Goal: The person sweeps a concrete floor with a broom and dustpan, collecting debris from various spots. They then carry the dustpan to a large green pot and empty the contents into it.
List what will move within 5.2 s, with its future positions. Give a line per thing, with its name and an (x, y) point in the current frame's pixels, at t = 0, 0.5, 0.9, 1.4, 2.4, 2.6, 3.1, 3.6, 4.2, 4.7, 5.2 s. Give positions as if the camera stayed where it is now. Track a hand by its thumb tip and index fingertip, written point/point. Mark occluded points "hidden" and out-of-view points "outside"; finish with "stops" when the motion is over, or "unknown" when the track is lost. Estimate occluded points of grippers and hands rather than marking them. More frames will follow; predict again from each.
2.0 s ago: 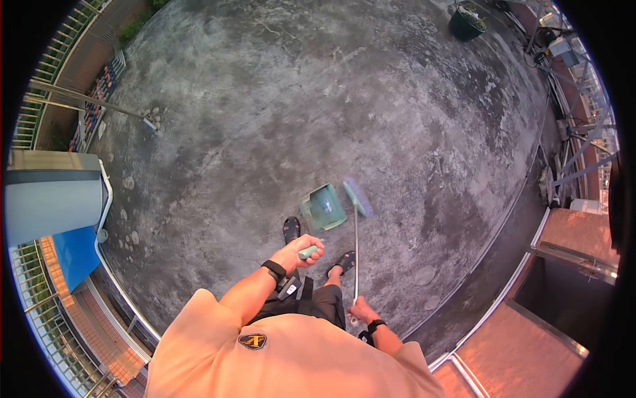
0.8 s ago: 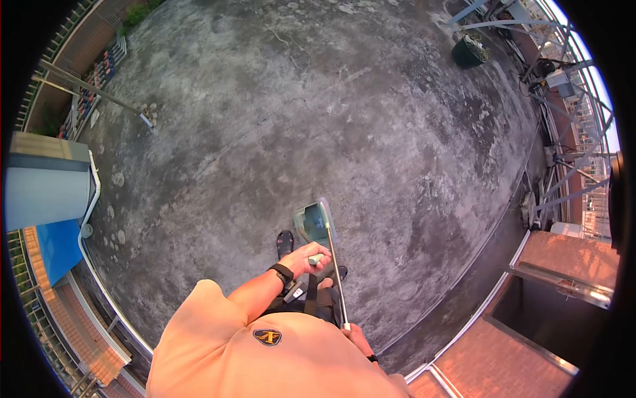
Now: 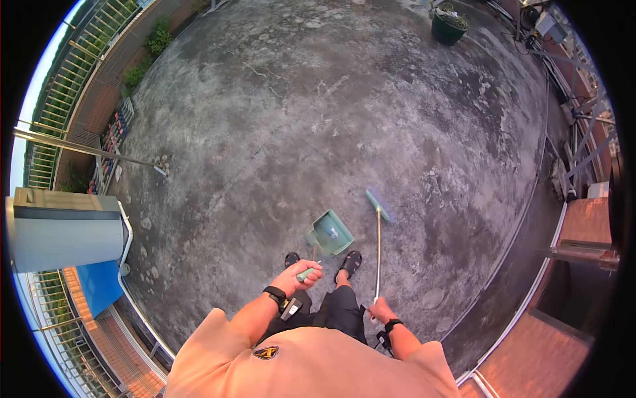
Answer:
green long-handled dustpan: (330, 234) (330, 242) (323, 230) (312, 222) (315, 225) (321, 226) (363, 242) (384, 251) (403, 241) (399, 226) (443, 253)
broom with metal handle: (379, 240) (385, 248) (402, 249) (340, 257) (334, 256) (361, 258) (420, 289) (385, 279) (419, 284) (390, 261) (478, 299)
left hand: (320, 267)/(312, 270) (322, 270)/(316, 272) (321, 263)/(315, 263) (316, 253)/(310, 252) (314, 258)/(308, 258) (314, 255)/(308, 255) (334, 270)/(329, 270) (345, 267)/(339, 267) (375, 265)/(372, 262) (371, 251)/(368, 246) (410, 268)/(407, 266)
right hand: (368, 308)/(371, 308) (392, 319)/(397, 318) (376, 298)/(377, 299) (341, 329)/(343, 332) (332, 326)/(334, 325) (342, 331)/(346, 329) (387, 317)/(391, 316) (365, 344)/(367, 341) (372, 310)/(376, 312) (348, 323)/(351, 322) (451, 325)/(451, 328)

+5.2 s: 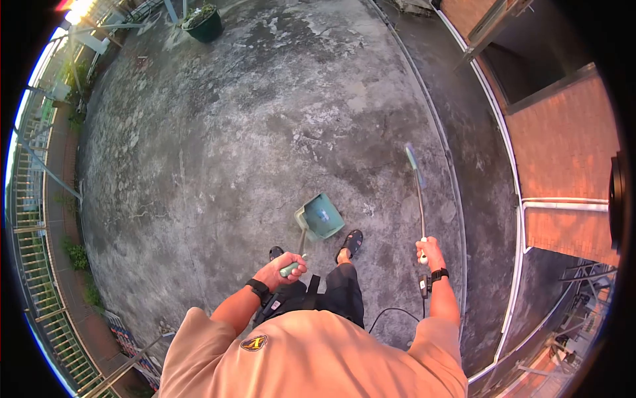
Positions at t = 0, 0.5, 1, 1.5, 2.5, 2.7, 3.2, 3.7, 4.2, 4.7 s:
green long-handled dustpan: (320, 218) (365, 196) (344, 195) (313, 187) (341, 129) (340, 128) (323, 138) (307, 146) (293, 152) (257, 172)
broom with metal handle: (419, 195) (378, 224) (405, 204) (337, 213) (388, 116) (372, 154) (384, 117) (350, 166) (326, 108) (301, 128)
left hand: (304, 261)/(297, 265) (344, 230)/(342, 233) (327, 228)/(324, 230) (330, 220)/(327, 220) (344, 165)/(341, 168) (344, 162)/(342, 165) (337, 163)/(334, 166) (339, 163)/(337, 165) (320, 180)/(319, 185) (283, 193)/(283, 195)
right hand: (418, 243)/(422, 244) (381, 292)/(385, 288) (405, 266)/(411, 265) (350, 291)/(355, 292) (400, 160)/(403, 156) (414, 213)/(414, 209) (420, 163)/(426, 162) (398, 223)/(400, 218) (380, 138)/(383, 133) (347, 162)/(349, 156)

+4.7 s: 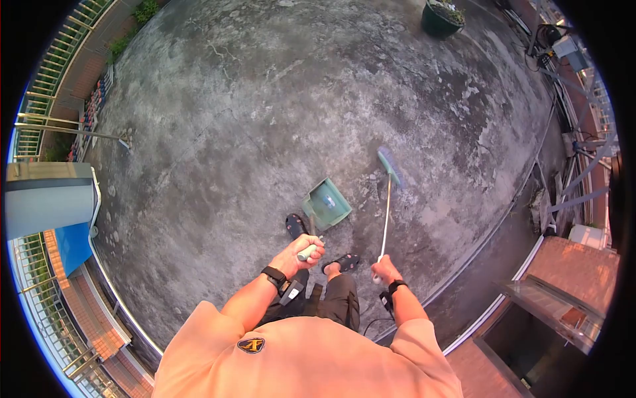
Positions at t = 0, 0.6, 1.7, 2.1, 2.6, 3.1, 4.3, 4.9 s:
green long-handled dustpan: (327, 205) (298, 195) (288, 184) (277, 185) (273, 191) (335, 163) (446, 140) (446, 140)
broom with metal handle: (388, 204) (361, 195) (353, 168) (347, 142) (325, 213) (409, 196) (456, 191) (433, 184)
left hand: (320, 245)/(318, 246) (307, 231)/(301, 233) (294, 217)/(288, 222) (286, 222)/(282, 226) (286, 214)/(282, 219) (339, 205)/(334, 210) (436, 161)/(433, 158) (430, 164)/(427, 159)
right hand: (374, 267)/(380, 263) (386, 270)/(390, 268) (398, 230)/(402, 228) (369, 196)/(373, 192) (378, 285)/(383, 280) (409, 267)/(412, 265) (443, 250)/(448, 244) (404, 229)/(414, 220)

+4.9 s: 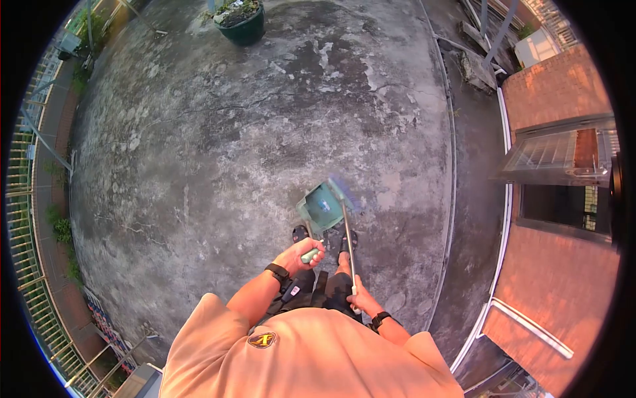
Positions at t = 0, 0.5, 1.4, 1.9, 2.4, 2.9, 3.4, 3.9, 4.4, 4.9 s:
green long-handled dustpan: (321, 208) (335, 210) (431, 203) (412, 192) (388, 180) (399, 159) (423, 143) (418, 149) (398, 155) (375, 157)
broom with metal handle: (349, 232) (405, 223) (418, 231) (459, 217) (406, 207) (447, 147) (442, 138) (432, 160) (424, 151) (402, 150)
left hand: (323, 249)/(318, 250) (334, 253)/(328, 253) (416, 227)/(416, 230) (407, 230)/(404, 231) (405, 216)/(402, 215) (406, 192)/(403, 194) (427, 178)/(426, 181) (423, 181)/(423, 185) (423, 184)/(421, 185) (405, 184)/(404, 188)
right hand: (349, 299)/(356, 276) (410, 284)/(417, 270) (430, 293)/(424, 280) (450, 258)/(451, 255) (422, 272)/(420, 269) (463, 197)/(462, 193) (453, 188)/(454, 183) (476, 211)/(470, 205) (444, 202)/(446, 198) (454, 193)/(456, 190)

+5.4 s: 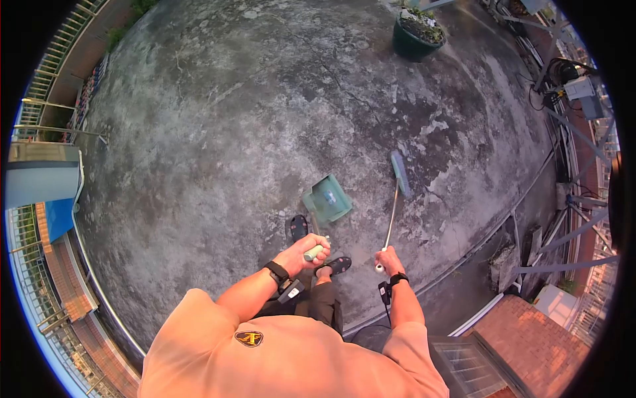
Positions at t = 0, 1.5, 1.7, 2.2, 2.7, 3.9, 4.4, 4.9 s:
green long-handled dustpan: (327, 201) (332, 201) (320, 198) (256, 173) (228, 174) (214, 149) (226, 124) (209, 132)
broom with metal handle: (395, 203) (373, 212) (381, 171) (330, 159) (291, 165) (286, 82) (281, 146) (266, 92)
left hand: (328, 245)/(322, 247) (323, 243)/(318, 245) (310, 238)/(305, 242) (267, 204)/(262, 209) (251, 189)/(248, 192) (225, 181)/(222, 185) (223, 153)/(219, 159) (221, 154)/(219, 159)
right hand: (377, 255)/(382, 254) (401, 285)/(404, 283) (405, 237)/(407, 236) (348, 234)/(357, 226) (331, 235)/(337, 233) (323, 123)/(327, 121) (336, 187)/(337, 182) (302, 133)/(305, 130)

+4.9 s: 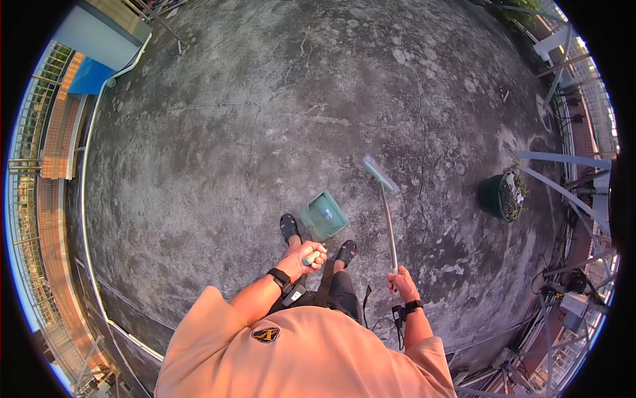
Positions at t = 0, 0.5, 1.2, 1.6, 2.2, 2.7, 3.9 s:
green long-handled dustpan: (323, 216) (293, 209) (292, 188) (282, 187) (315, 141) (336, 125) (275, 127)
broom with metal handle: (388, 211) (328, 238) (361, 185) (315, 224) (388, 113) (358, 165) (315, 140)
left hand: (323, 251)/(319, 253) (314, 247)/(310, 249) (292, 228)/(284, 229) (291, 213)/(286, 215) (308, 179)/(303, 184) (320, 155)/(316, 159) (304, 141)/(301, 146)
right hand: (390, 276)/(393, 274) (344, 308)/(346, 307) (355, 247)/(362, 246) (342, 301)/(348, 299) (405, 160)/(408, 161) (396, 228)/(398, 225) (365, 193)/(371, 194)

